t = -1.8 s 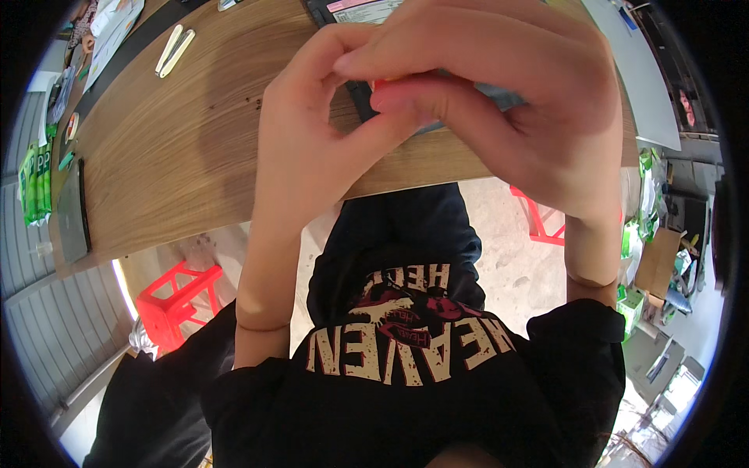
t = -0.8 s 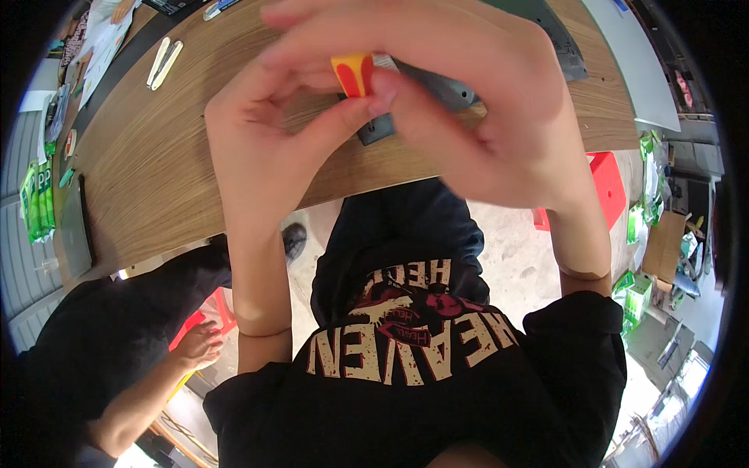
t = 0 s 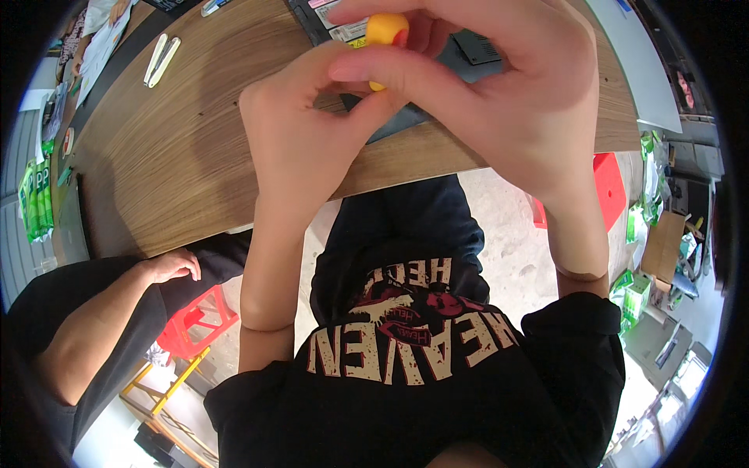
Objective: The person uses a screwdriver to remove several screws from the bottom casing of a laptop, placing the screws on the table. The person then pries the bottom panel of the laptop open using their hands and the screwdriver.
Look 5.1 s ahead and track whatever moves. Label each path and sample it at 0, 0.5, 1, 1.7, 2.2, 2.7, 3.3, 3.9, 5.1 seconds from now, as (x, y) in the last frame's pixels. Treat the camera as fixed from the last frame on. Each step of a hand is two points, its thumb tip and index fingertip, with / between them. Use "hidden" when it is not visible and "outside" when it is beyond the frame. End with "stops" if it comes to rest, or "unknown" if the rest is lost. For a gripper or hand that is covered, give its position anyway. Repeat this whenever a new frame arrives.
yellow and red screwdriver: (385, 37) (398, 53) (369, 57) (389, 29) (501, 33) (564, 63) (584, 71) (562, 56) (546, 47)
small black screw: hidden hidden (374, 127) (357, 124) (285, 111) (237, 107) hidden hidden hidden
left hand: (401, 90)/(374, 53) (380, 104)/(370, 84) (364, 121)/(371, 104) (356, 136)/(354, 106) (266, 112)/(260, 105) (228, 114)/(229, 105) (294, 102)/(300, 90) (316, 112)/(323, 102) (511, 72)/(523, 66)
right hand: (364, 55)/(364, 6) (351, 87)/(344, 26) (373, 75)/(341, 18) (410, 13)/outside (550, 36)/outside (599, 65)/(592, 28) (603, 74)/(607, 41) (577, 59)/(586, 28) (525, 36)/(549, 24)

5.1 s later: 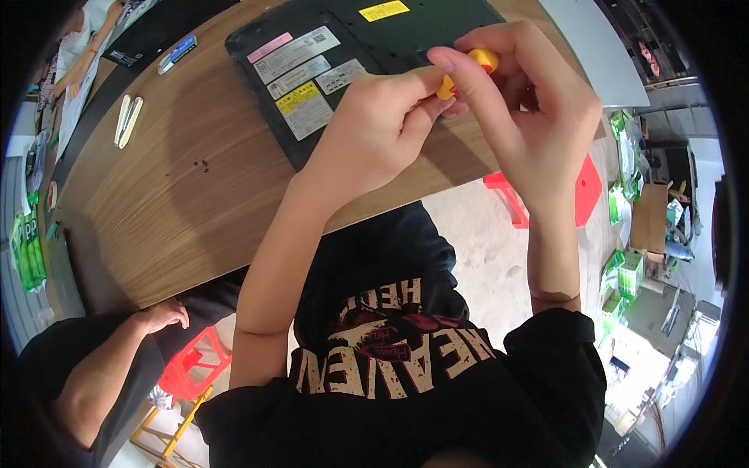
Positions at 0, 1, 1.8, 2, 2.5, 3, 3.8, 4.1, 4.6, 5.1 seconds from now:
yellow and red screwdriver: (470, 68) (446, 57) (454, 43) (443, 56) (448, 49) (436, 64) (412, 51) (420, 56) (431, 74) (444, 64)
left hand: (439, 100)/(452, 91) (437, 79)/(441, 54) (444, 88)/(429, 68) (444, 84)/(427, 65) (439, 87)/(430, 71) (423, 99)/(418, 78) (423, 89)/(402, 68) (426, 107)/(416, 88) (422, 108)/(415, 79) (441, 104)/(435, 63)
right hand: (442, 64)/(467, 43) outside/(420, 31) outside/(440, 8) (439, 57)/(448, 39) (442, 59)/(455, 15) (437, 78)/(431, 23) (451, 61)/(447, 35) (443, 76)/(441, 41) (447, 90)/(414, 35) (467, 66)/(451, 25)

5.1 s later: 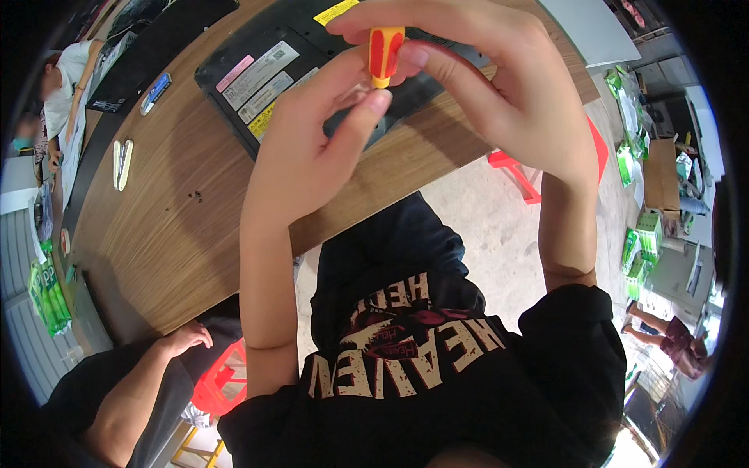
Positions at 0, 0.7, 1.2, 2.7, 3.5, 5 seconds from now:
yellow and red screwdriver: (384, 57) (363, 66) (371, 50) (468, 34) (517, 60) (572, 39)
small black screw: hidden hidden hidden (371, 126) (195, 192) hidden
left hand: (397, 98)/(383, 56) (369, 97)/(365, 73) (392, 91)/(371, 74) (361, 127)/(359, 103) (188, 194)/(185, 197) (416, 111)/(399, 63)
right hand: (403, 54)/(366, 17) (343, 42)/outside (375, 68)/(386, 24) (398, 51)/(441, 20) (466, 46)/(498, 22) (551, 25)/(572, 21)

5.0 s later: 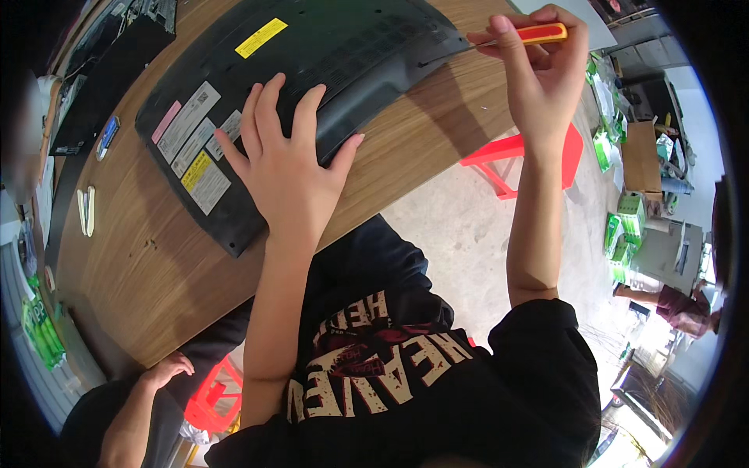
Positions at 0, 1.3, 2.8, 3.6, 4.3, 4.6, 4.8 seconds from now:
yellow and red screwdriver: (529, 35) (470, 5) outside (467, 15) (455, 16) stops
left hand: (349, 138)/(322, 90) (460, 7)/(472, 3) (476, 23)/(465, 15) (453, 25)/(446, 17) (444, 46)/(431, 40) (442, 51)/(421, 40) (425, 50)/(410, 34)
right hand: (501, 20)/(529, 12) outside (487, 0)/outside outside outside outside outside

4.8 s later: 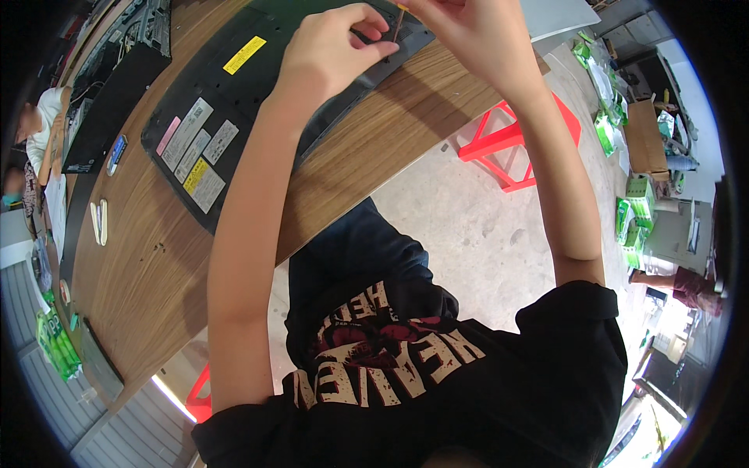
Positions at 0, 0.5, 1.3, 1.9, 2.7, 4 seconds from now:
yellow and red screwdriver: (403, 9) (413, 12) (421, 12) (416, 19) outside outside
small black screw: hidden (387, 60) (387, 60) (388, 62) (270, 96) hidden
left hand: (389, 47)/(375, 34) (369, 46)/(365, 36) (365, 49)/(362, 39) (366, 50)/(362, 42) (245, 123)/(235, 120) (143, 222)/(150, 213)

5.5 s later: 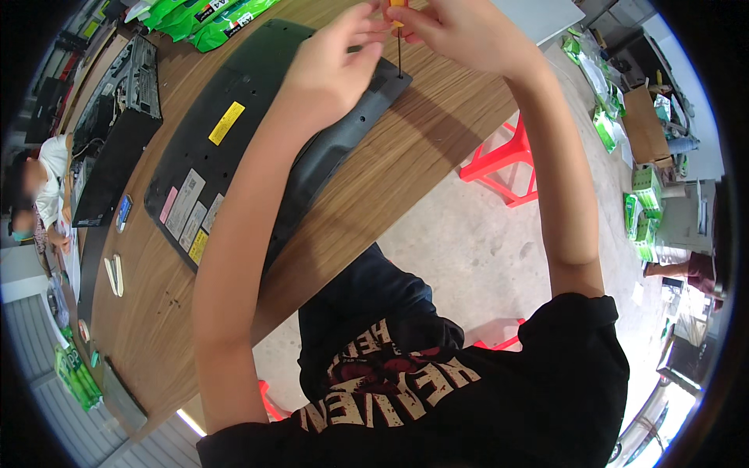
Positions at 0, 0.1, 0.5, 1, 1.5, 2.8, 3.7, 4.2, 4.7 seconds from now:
yellow and red screwdriver: (397, 14) (397, 14) (417, 16) (407, 23) (424, 18) (403, 22) (412, 26) (409, 35) (410, 43)
left hand: (380, 27)/(387, 13) (391, 24)/(397, 22) (412, 36)/(419, 44) (406, 37)/(413, 40) (418, 37)/(415, 32) (414, 44)/(398, 42) (410, 55)/(404, 54) (417, 60)/(407, 55) (410, 69)/(401, 62)
right hand: (398, 9)/outside (396, 9)/outside outside outside outside outside (407, 5)/outside (384, 6)/outside (411, 20)/outside

